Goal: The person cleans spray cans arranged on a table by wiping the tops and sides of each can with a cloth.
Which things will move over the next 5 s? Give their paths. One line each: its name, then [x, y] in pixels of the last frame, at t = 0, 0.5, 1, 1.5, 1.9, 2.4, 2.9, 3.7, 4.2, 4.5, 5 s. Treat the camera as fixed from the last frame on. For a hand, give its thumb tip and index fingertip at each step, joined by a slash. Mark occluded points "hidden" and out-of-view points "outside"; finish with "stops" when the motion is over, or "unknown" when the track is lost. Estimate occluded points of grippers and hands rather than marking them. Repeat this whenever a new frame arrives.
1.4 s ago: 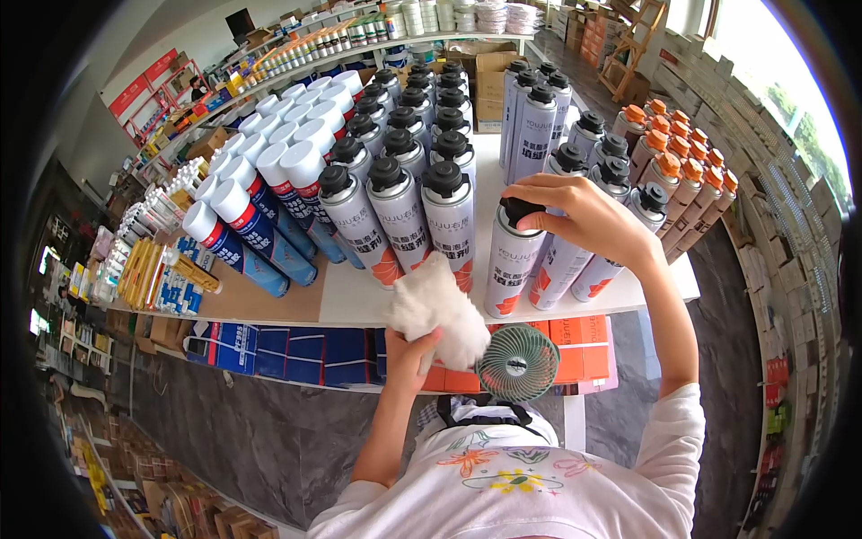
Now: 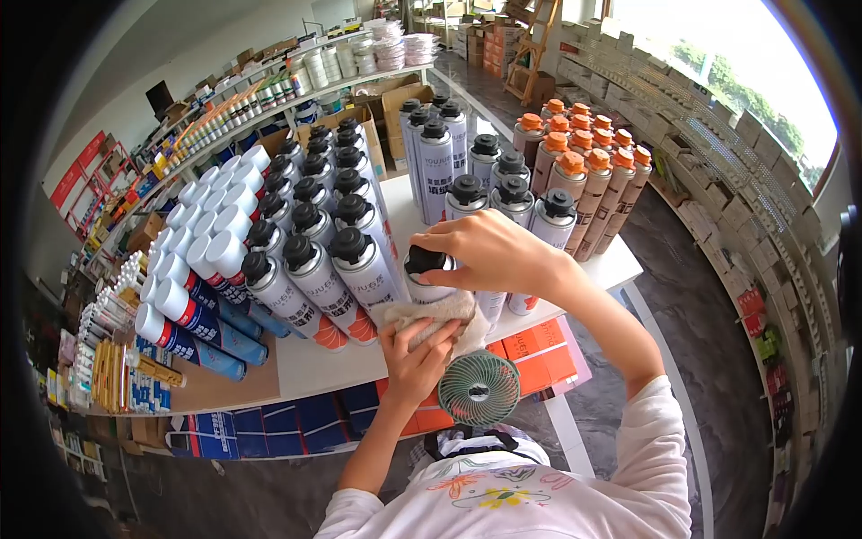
white spray can with black cap: [435, 287] [441, 295] [431, 289] [424, 296] [419, 301] [423, 301] [424, 311] stops
off-white cleaning cloth: [438, 323] [449, 363] [435, 327] [433, 326] [440, 335] [445, 334] [450, 356] [445, 332] [443, 317] [447, 337] [452, 333]
left hand: [451, 342]/[446, 348] [441, 376]/[440, 372] [442, 343]/[442, 344] [437, 344]/[435, 348] [441, 353]/[439, 354] [442, 348]/[441, 349] [449, 368]/[446, 364] [447, 354]/[450, 358] [438, 334]/[442, 335] [442, 347]/[441, 350] [452, 347]/[454, 348]
right hand: [431, 277]/[422, 242] [445, 279]/[408, 248] [425, 288]/[421, 245] [410, 303]/[427, 254] [398, 292]/[422, 249] [399, 288]/[427, 247] [398, 293]/[430, 242] [403, 289]/[396, 261] [401, 290]/[399, 266] [401, 282]/[399, 258] [401, 288]/[397, 253]

